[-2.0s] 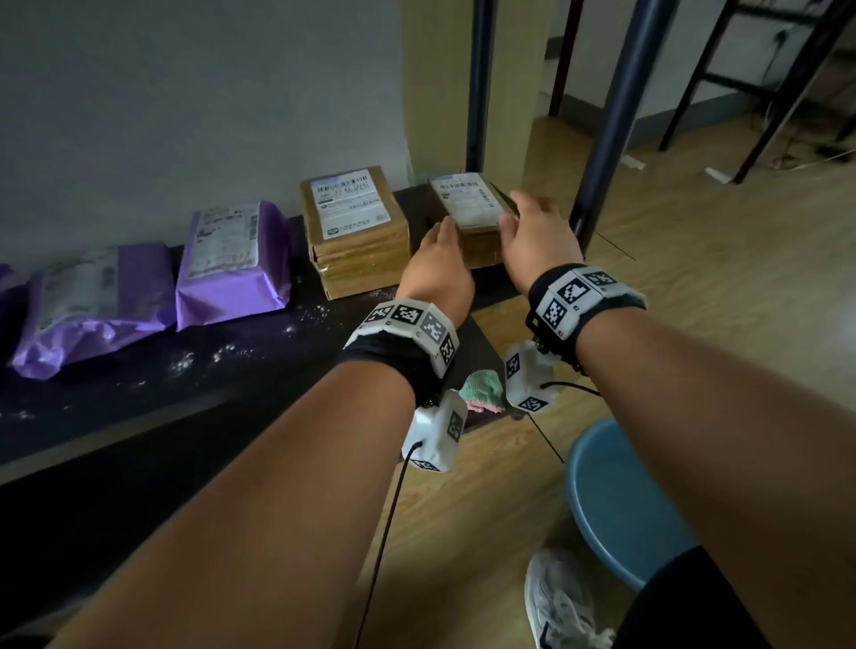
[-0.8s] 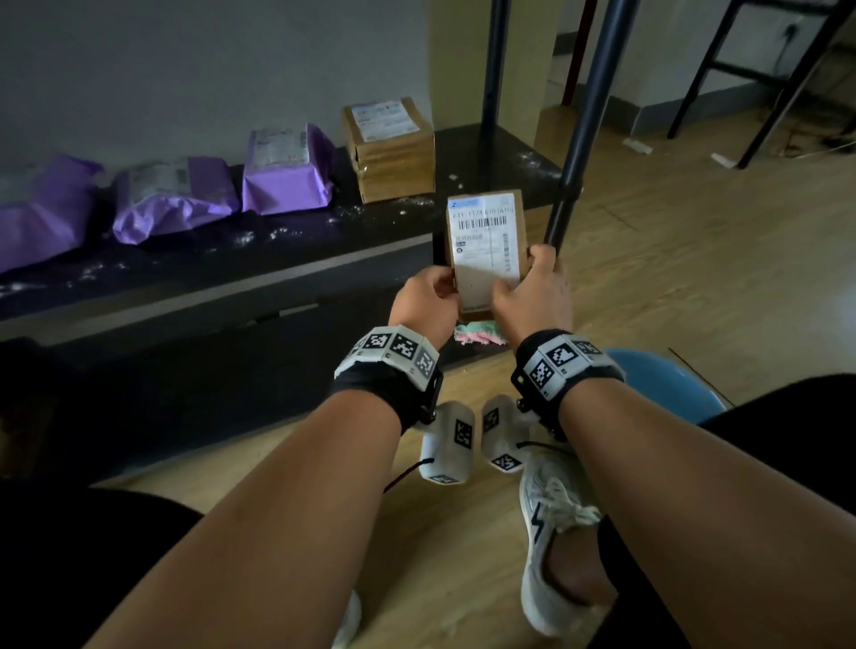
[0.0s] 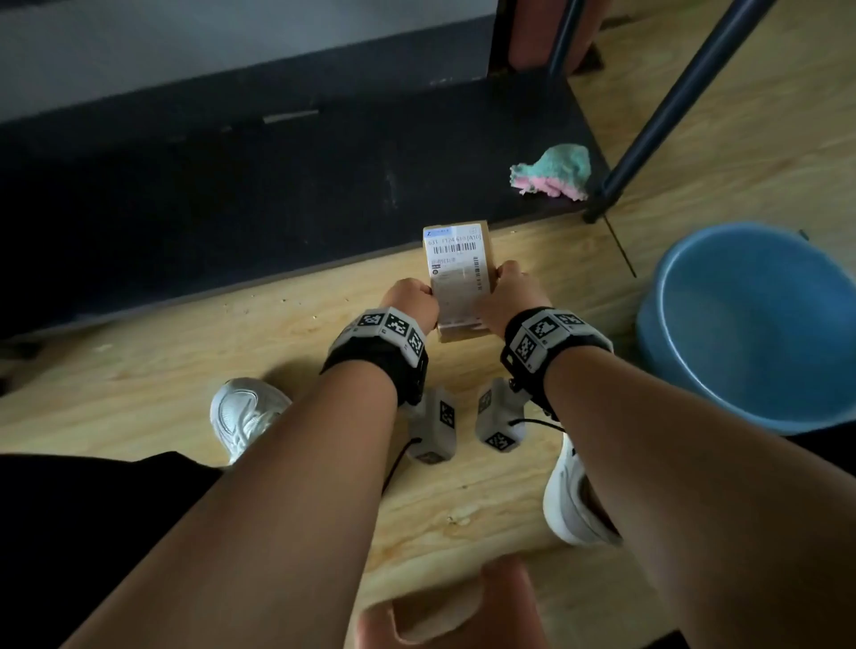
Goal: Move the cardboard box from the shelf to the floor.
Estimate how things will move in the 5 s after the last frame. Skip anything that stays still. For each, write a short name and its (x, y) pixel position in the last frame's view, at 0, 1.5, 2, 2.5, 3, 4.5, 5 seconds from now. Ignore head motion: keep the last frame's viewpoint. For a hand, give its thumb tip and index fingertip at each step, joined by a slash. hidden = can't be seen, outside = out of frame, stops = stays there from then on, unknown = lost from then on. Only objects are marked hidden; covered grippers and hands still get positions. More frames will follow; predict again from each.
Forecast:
small flat cardboard box: (457, 276) (450, 295) stops
taller taped cardboard box: outside outside outside outside outside (374, 288) (377, 300)
left hand: (432, 300)/(444, 311) (336, 26)/(383, 7) outside outside outside (350, 321)/(348, 325) (354, 341)/(360, 339)
right hand: (485, 304)/(495, 278) (506, 72)/(487, 6) outside outside outside (409, 305)/(418, 281) (413, 313)/(416, 298)

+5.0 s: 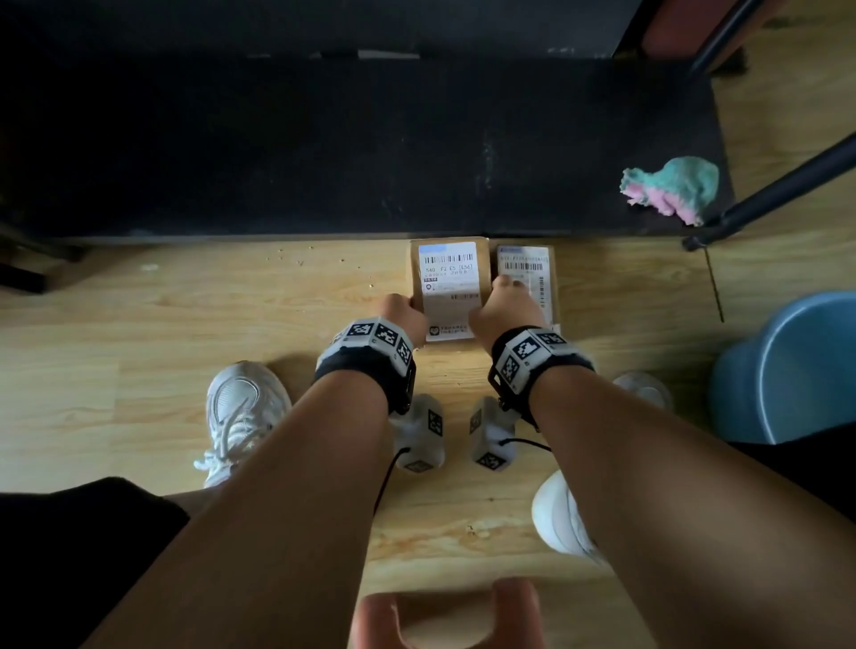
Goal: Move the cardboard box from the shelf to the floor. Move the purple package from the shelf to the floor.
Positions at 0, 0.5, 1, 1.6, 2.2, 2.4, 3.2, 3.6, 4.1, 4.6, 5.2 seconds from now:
boxy purple package: outside outside outside outside outside outside (380, 109) (358, 256) (368, 286) (367, 300) (364, 307)
left hand: (416, 325)/(420, 323) (399, 264)/(409, 265) (364, 22)/(426, 2) outside unknown
right hand: (486, 310)/(491, 293) (500, 271)/(492, 251) (625, 28)/(588, 1) outside outside unknown

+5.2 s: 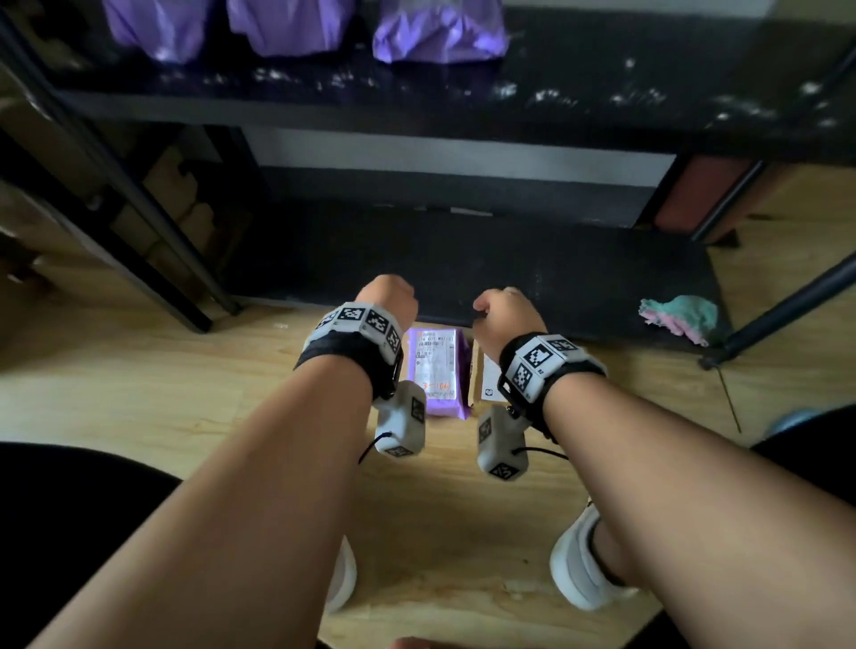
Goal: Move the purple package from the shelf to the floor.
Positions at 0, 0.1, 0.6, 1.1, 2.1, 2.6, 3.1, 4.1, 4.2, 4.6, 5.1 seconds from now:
wide crumpled purple package: (440, 29) (440, 29) (440, 29) (440, 7) outside (399, 121) (355, 284) (365, 365) (364, 364) (354, 362) (354, 362)
left hand: (408, 306)/(412, 302) (392, 264)/(403, 255) (373, 53)/(389, 35) (383, 14)/(385, 18) (396, 2)/(377, 20) (346, 193)/(335, 174) (310, 310)/(309, 314) (331, 381)/(329, 385) (331, 378)/(332, 382) (314, 347)/(312, 338) (286, 250)/(287, 225)
right hand: (487, 316)/(477, 304) (489, 284)/(475, 273) (535, 36)/(513, 24) (498, 5)/(509, 16) outside (466, 161)/(480, 144) (405, 305)/(416, 295) (398, 377)/(403, 379) (398, 373)/(401, 376) (389, 350)/(391, 350) (365, 259)/(365, 257)

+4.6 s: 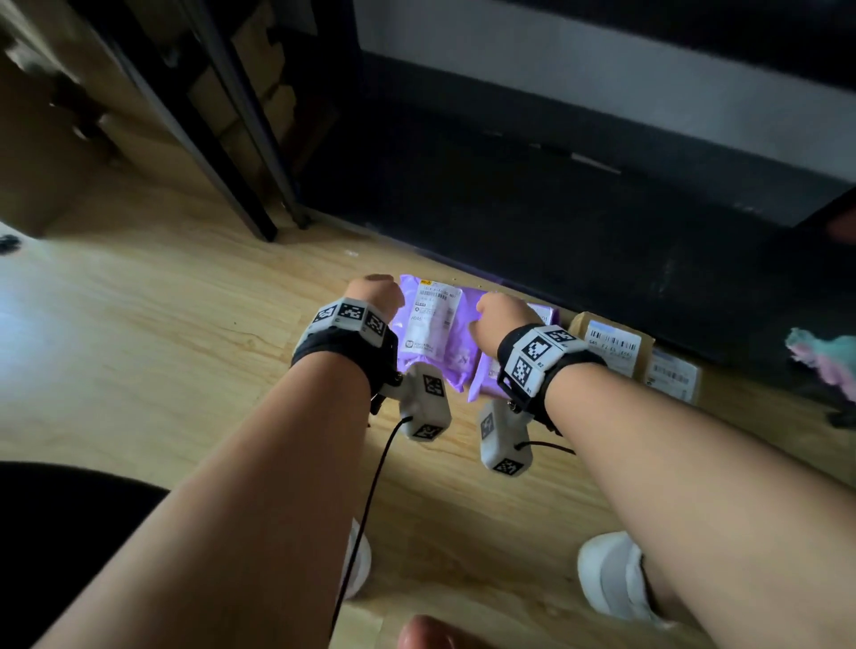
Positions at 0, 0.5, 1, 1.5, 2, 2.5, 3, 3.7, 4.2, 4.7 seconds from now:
long purple package: outside outside outside outside outside outside (314, 31) (369, 272) (380, 296) (383, 296)
left hand: (396, 297)/(392, 282) (411, 177)/(414, 141) outside outside outside outside (245, 122)/(258, 102) (324, 301)/(332, 302) (335, 322)/(342, 314) (329, 310)/(327, 276)
right hand: (480, 320)/(480, 319) (509, 213)/(503, 207) outside outside outside outside (346, 117)/(360, 73) (378, 318)/(380, 311) (395, 330)/(386, 332) (405, 304)/(406, 297)

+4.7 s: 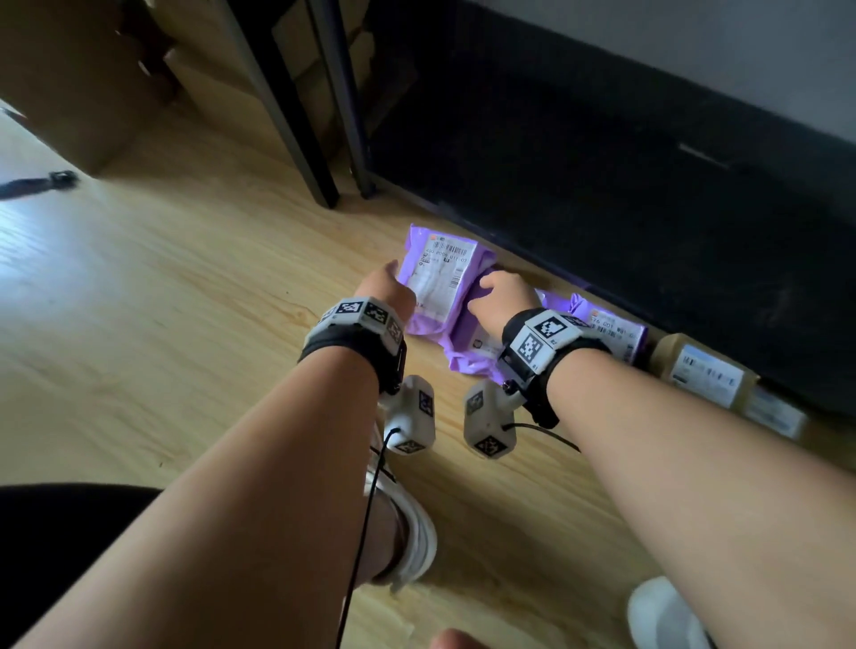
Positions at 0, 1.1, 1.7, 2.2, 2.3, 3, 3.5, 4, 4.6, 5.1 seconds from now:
small purple package: outside outside outside outside outside outside (339, 170) (367, 239) (371, 253) (364, 248)
left hand: (396, 296)/(394, 257) outside outside outside outside outside (311, 236)/(319, 236) (332, 269)/(341, 272) (328, 292)/(324, 263) (418, 246)/(411, 232)
right hand: (479, 300)/(479, 291) outside outside outside outside outside (370, 238)/(367, 222) (392, 279)/(387, 265) (415, 276)/(404, 259) (515, 261)/(492, 256)

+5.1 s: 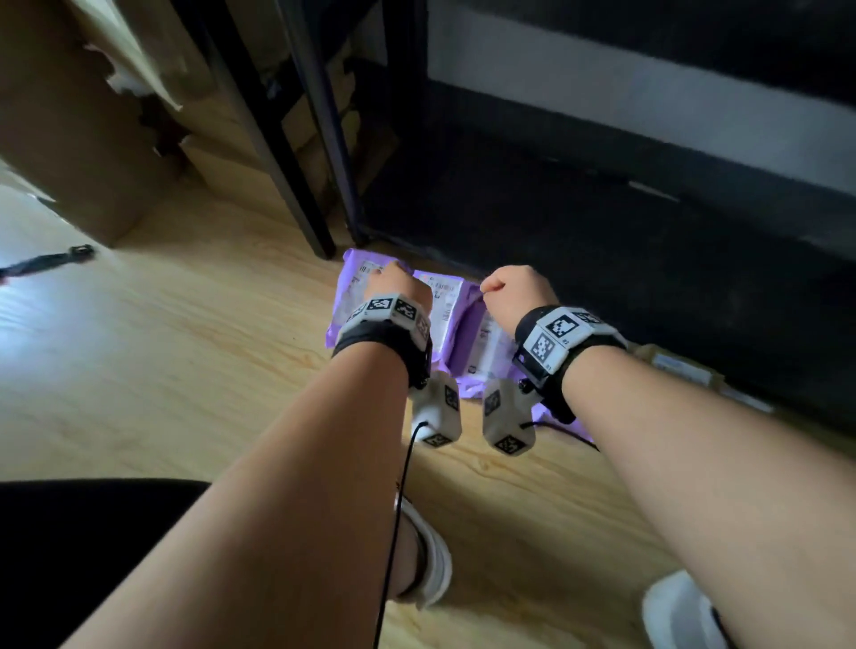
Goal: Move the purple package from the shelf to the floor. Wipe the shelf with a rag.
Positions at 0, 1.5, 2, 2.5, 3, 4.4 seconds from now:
left hand: (413, 286)/(405, 275) outside (839, 374)/(849, 358) (845, 374)/outside outside outside
right hand: (498, 292)/(478, 290) outside outside outside outside outside

